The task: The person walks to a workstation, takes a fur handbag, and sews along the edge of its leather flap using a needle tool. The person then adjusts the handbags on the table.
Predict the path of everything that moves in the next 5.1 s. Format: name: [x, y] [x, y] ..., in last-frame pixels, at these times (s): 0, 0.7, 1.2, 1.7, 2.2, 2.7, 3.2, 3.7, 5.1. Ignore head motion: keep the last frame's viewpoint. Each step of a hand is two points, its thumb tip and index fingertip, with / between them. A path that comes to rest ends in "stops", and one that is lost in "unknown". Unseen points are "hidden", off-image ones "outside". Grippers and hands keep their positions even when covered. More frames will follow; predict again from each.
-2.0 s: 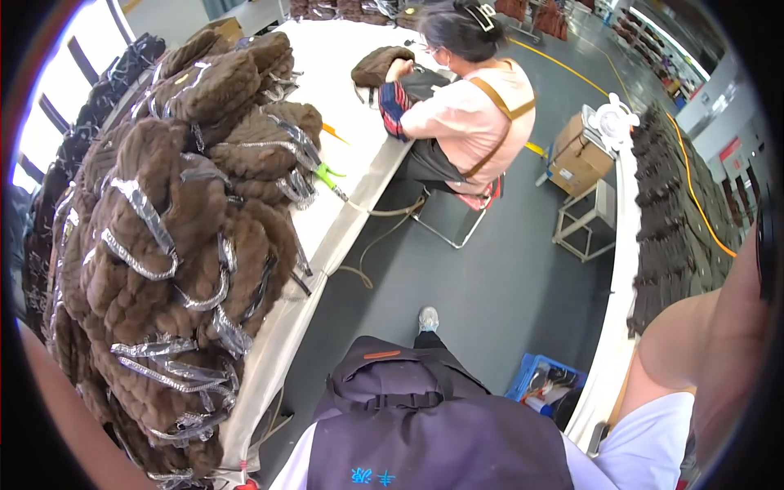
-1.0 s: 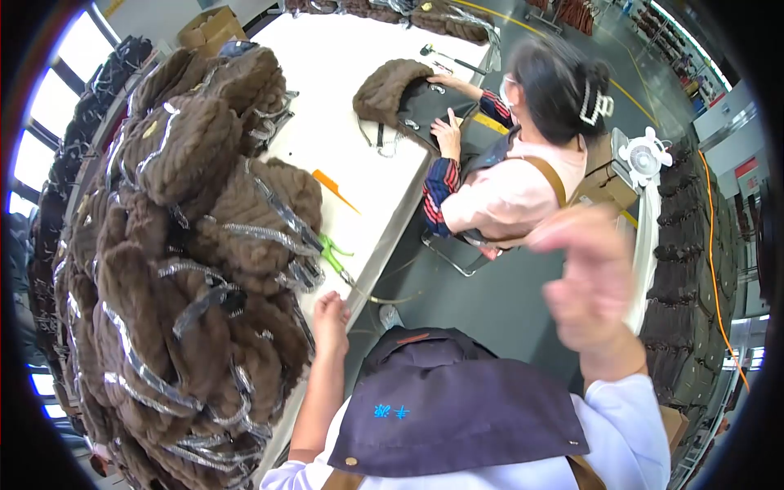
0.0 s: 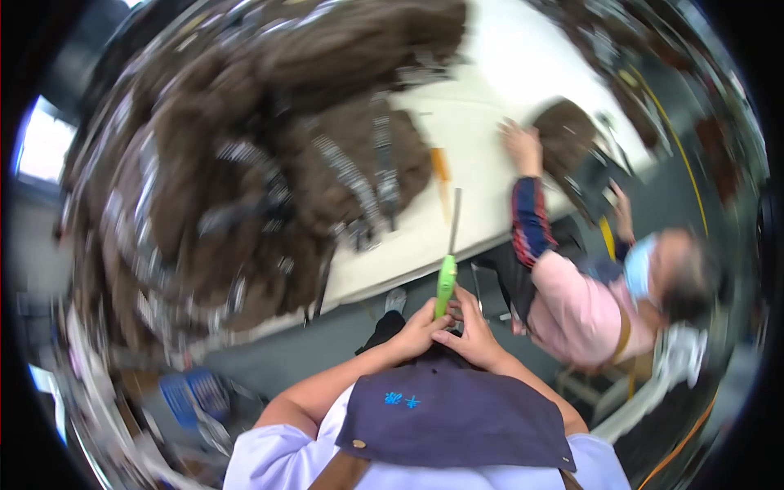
green air blow gun: [446, 282] [345, 462] outside outside outside outside outside outside outside
left hand: [450, 317]/[454, 308] [376, 483]/[368, 476] outside outside outside outside outside outside outside
right hand: [436, 333]/[455, 285] [356, 479]/[349, 468] outside outside outside outside outside outside outside

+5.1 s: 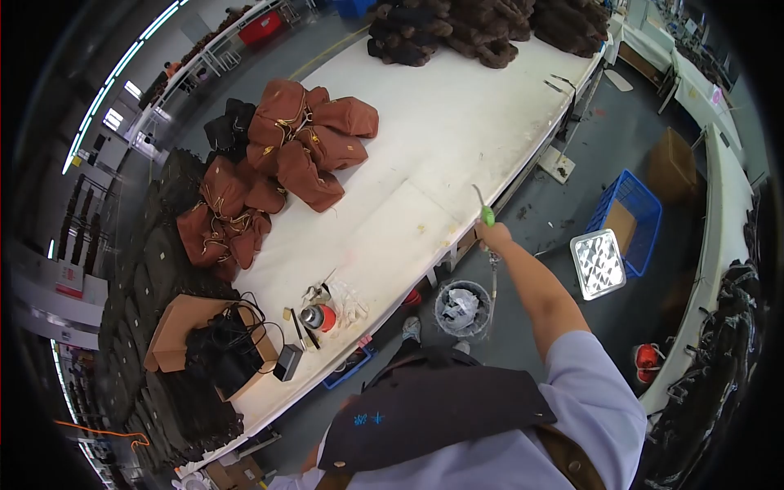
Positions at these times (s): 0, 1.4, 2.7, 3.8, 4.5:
green air blow gun: [488, 217] [530, 389] [464, 467] outside outside
left hand: [363, 401]/[360, 403] [394, 359]/[394, 357] [403, 354]/[400, 353] outside outside
right hand: [476, 220]/[484, 240] [529, 410]/[538, 405] [449, 477]/[455, 480] outside outside

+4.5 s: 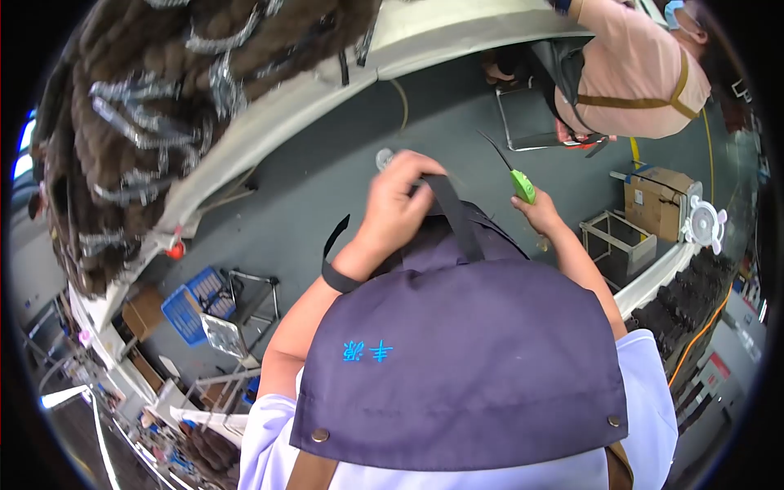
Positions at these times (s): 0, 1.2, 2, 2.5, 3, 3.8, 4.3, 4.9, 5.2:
green air blow gun: [523, 186] [521, 5] outside outside stops
brown fur handbag with leather flap: [312, 27] [312, 27] [312, 27] outside outside outside hidden outside outside
left hand: [432, 190]/[439, 174] [365, 122]/[360, 121] outside/[373, 1] outside outside outside unknown
right hand: [514, 199]/[519, 195] [513, 3]/[513, 10] outside outside outside outside outside outside outside

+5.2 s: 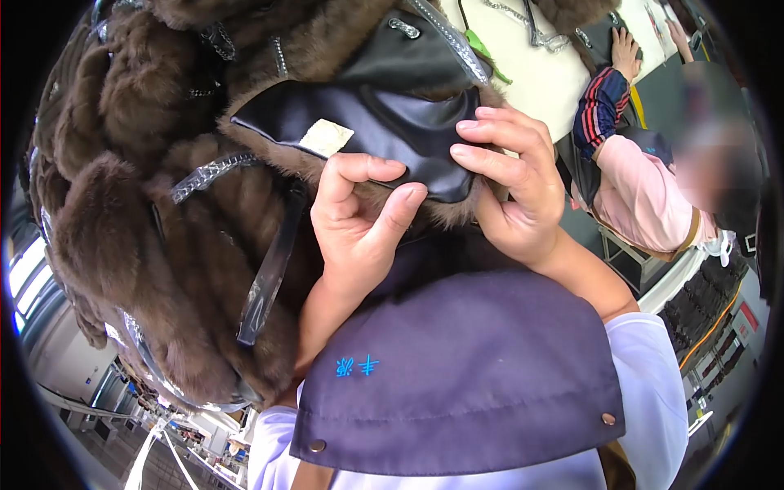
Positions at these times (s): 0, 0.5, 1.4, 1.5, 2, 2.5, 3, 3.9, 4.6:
brown fur handbag with leather flap: [370, 108] [382, 84] [386, 74] [383, 74] [387, 71] [384, 72] [384, 72] [391, 87] [391, 87]
left hand: [416, 190]/[389, 171] [424, 165]/[418, 152] [440, 153]/[441, 142] [439, 151]/[440, 140] unknown
right hand: [476, 164]/[458, 152] [478, 162]/[469, 138] [456, 165]/[462, 153] [456, 165]/[462, 155] [458, 168]/[465, 158] [455, 165]/[463, 156] [454, 163]/[461, 153] [533, 197]/[543, 185] [526, 181]/[515, 173]

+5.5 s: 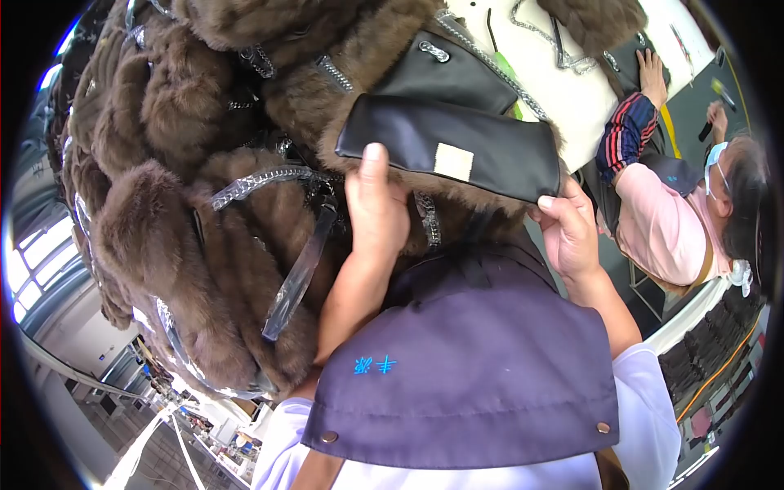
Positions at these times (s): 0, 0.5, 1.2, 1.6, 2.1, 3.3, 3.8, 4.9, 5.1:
brown fur handbag with leather flap: [429, 116] [428, 119] [472, 105] [465, 110] [469, 109] [450, 106] [452, 104] [423, 104] [424, 93]
left hand: [376, 144]/[392, 127] [378, 158]/[354, 121] [368, 151]/[386, 128] [501, 180]/[490, 147] [497, 182]/[493, 148] [465, 182]/[484, 175] [472, 166]/[481, 169] [468, 151]/[451, 160] [481, 117]/[445, 142]
right hand: [545, 197]/[537, 177] [548, 191]/[539, 163] [540, 182]/[555, 197] [508, 203]/[507, 200] [511, 208]/[504, 213] [511, 214]/[505, 213] [497, 204]/[495, 211] outside [678, 17]/[681, 21]

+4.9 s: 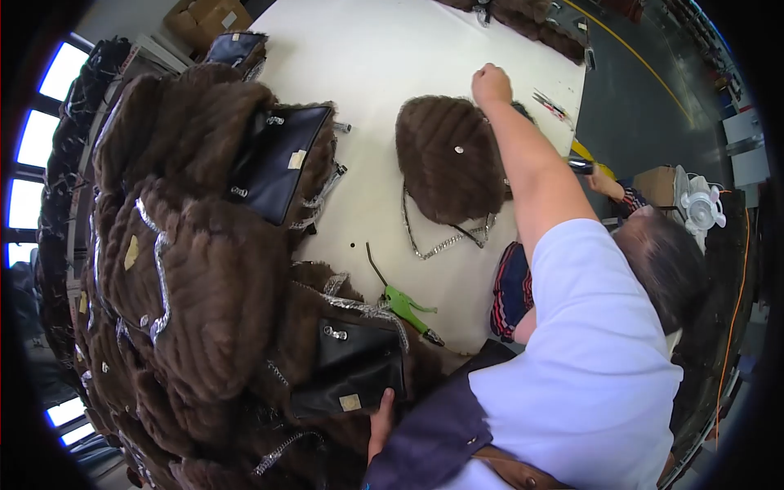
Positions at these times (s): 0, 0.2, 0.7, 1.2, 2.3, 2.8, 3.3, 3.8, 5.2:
brown fur handbag with leather flap: [349, 361] [346, 354] [346, 350] [327, 366] [326, 438] [317, 441] [320, 443] [321, 443] [311, 431]
long needle with thread: hidden hidden hidden hidden [385, 450] [394, 448] [394, 449] [391, 453] [327, 448]
small red-handled snips: [550, 105] [548, 104] [543, 100] hidden hidden [395, 403] stops
left hand: [389, 389]/[386, 385] [388, 363]/[376, 377] [387, 333]/[388, 344] [366, 381]/[372, 365] [352, 448]/[347, 430] [344, 449]/[353, 449] [349, 448]/[353, 445] [352, 453]/[351, 441] [346, 455]/[345, 438]
right hand: [480, 71]/[484, 73] [533, 83]/[538, 80] [553, 90]/[556, 90] [443, 21]/[438, 16] [419, 451]/[389, 456] [425, 451]/[397, 454] [427, 455]/[399, 458] [410, 454]/[394, 456] [362, 450]/[340, 436]

